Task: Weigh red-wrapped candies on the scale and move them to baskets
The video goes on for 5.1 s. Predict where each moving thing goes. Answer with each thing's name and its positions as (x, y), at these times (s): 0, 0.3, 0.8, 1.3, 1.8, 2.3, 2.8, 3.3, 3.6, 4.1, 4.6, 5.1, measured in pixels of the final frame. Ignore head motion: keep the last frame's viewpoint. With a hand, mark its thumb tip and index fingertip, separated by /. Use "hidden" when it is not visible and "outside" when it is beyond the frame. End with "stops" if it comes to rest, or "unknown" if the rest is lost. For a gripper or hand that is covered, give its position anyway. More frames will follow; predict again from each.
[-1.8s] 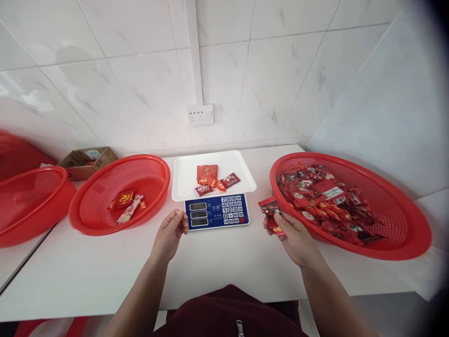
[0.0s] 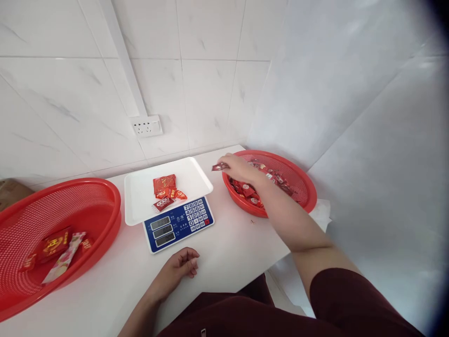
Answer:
small dark red candy: hidden hidden (221, 159) (182, 187) stops
red plastic basket: outside outside outside outside outside outside (11, 254) (59, 231) (56, 235) stops
left hand: (198, 258)/(199, 259) (198, 257)/(199, 258) (196, 257)/(197, 257) (198, 260)/(198, 259) (194, 261)/(195, 263) (86, 238)/(84, 237) (90, 242)/(85, 244) (105, 235)/(104, 233) (157, 204)/(157, 199) (162, 193)/(164, 190) (174, 197)/(176, 192) (163, 193)/(173, 191)
right hand: (222, 171)/(216, 170) (241, 173)/(243, 175) (225, 162)/(224, 162) (202, 186)/(198, 181) (219, 224)/(221, 231) (204, 255)/(207, 260) stops

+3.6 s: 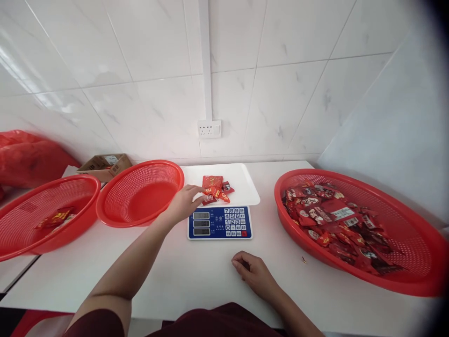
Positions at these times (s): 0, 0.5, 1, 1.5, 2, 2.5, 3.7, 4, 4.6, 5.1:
large square red packet: (213, 183) (213, 183) (213, 183) (213, 183) (213, 183) (213, 183) (213, 183) (213, 183) (216, 181) (183, 190)
red candy bar with white lettering: (208, 199) (208, 199) (208, 199) (208, 199) (208, 199) hidden (212, 199) (179, 182) (160, 200) (160, 200)
small orange-red candy: (216, 193) (216, 193) (216, 191) (216, 188) (187, 193) (155, 198) (155, 198) (155, 198) (155, 198) hidden
small orange-red candy: (224, 198) (224, 198) (224, 198) (224, 198) (224, 198) (226, 195) (133, 206) stops
left hand: (204, 195)/(205, 192) (210, 187)/(212, 186) (219, 195)/(221, 191) (211, 188)/(219, 188) (192, 182)/(194, 179) (226, 196)/(226, 197) (210, 203)/(215, 195) (178, 188)/(182, 180) (220, 187)/(217, 171) (182, 172)/(177, 162)

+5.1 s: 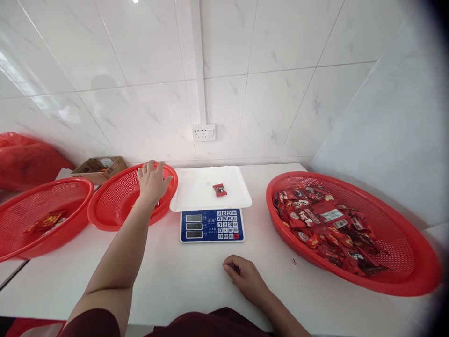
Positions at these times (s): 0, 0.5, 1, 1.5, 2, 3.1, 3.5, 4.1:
small dark red candy: (220, 190) (220, 187) (193, 192) (145, 194) stops
large square red packet: (170, 195) (136, 204) stops
left hand: (174, 175)/(170, 164) (217, 190)/(224, 190) (188, 188)/(186, 181) (183, 209)/(186, 205) (228, 266)/(235, 269) (228, 263)/(233, 266) stops
right hand: (225, 265)/(224, 271) (225, 267)/(226, 271) (225, 269)/(226, 272) (242, 264)/(238, 264) (311, 217)/(303, 199) (329, 216)/(328, 203) (328, 202)/(335, 203) (320, 242)/(325, 225)

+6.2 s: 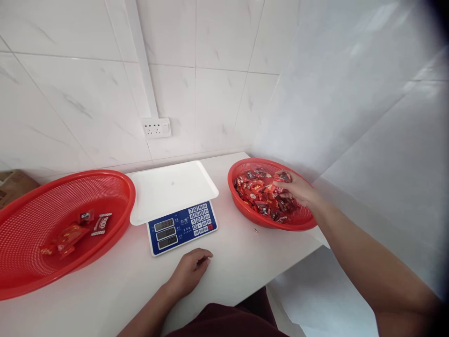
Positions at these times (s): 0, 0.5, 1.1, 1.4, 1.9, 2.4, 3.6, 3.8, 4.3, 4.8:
red candy with white lettering: hidden hidden (202, 181) (164, 197) stops
red candy with white logo: hidden hidden (203, 172) (187, 180) (184, 180) (178, 185) stops
red and black candy: (284, 177) (286, 176) (212, 167) (189, 169) (192, 174) (195, 176) (184, 196) stops
left hand: (207, 259)/(214, 258) (207, 258)/(213, 256) (207, 265)/(216, 260) stops
right hand: (271, 183)/(275, 175) (274, 175)/(276, 176) (199, 176)/(205, 168) (179, 175)/(183, 170) (184, 181)/(185, 175) (188, 181)/(187, 174) (197, 191)/(193, 182) (207, 193)/(202, 185) (259, 191)/(257, 185) (222, 204)/(217, 201)

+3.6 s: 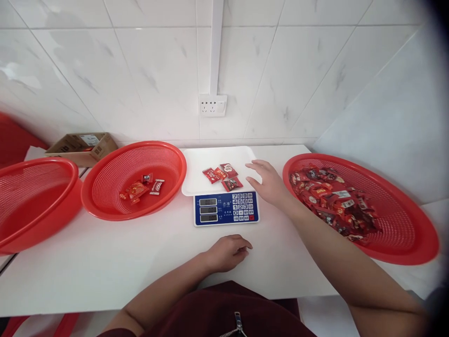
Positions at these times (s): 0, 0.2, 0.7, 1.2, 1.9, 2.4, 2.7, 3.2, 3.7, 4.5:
left hand: (246, 253)/(254, 250) (246, 253)/(253, 250) (247, 253)/(253, 251) (246, 253)/(254, 250) (245, 253)/(253, 251) (186, 203)/(186, 191) (154, 200)/(153, 193) (155, 199)/(152, 192) (179, 204)/(178, 196) (249, 251)/(255, 251)
right hand: (249, 177)/(244, 166) (260, 181)/(255, 171) (330, 193)/(326, 185) (279, 196)/(270, 192) (244, 187)/(237, 175) (260, 232)/(253, 230) (255, 235)/(249, 234) (256, 235)/(249, 233) (322, 222)/(308, 215) (349, 206)/(348, 189)

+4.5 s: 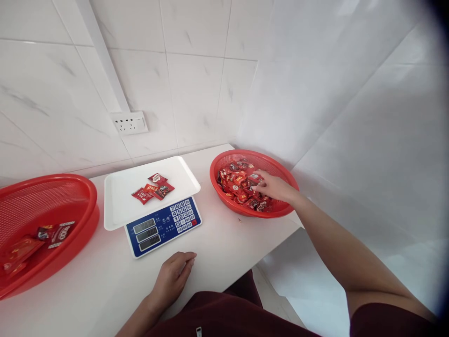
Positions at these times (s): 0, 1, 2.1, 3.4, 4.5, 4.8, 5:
red candy with white lettering: (142, 196) (142, 196) (142, 196) (142, 196) (142, 196) (150, 195) (152, 194)
red candy with round emblem: hidden (245, 175) (180, 181) (165, 184) stops
left hand: (192, 261)/(198, 258) (189, 259)/(195, 256) (191, 266)/(200, 261) (117, 255)/(116, 239) (123, 218)/(124, 210) (153, 199)/(158, 188) (158, 194)/(159, 190)
right hand: (254, 188)/(251, 175) (250, 180)/(245, 175) (174, 186)/(169, 178) (194, 252)/(203, 258) (199, 245)/(204, 250) stops

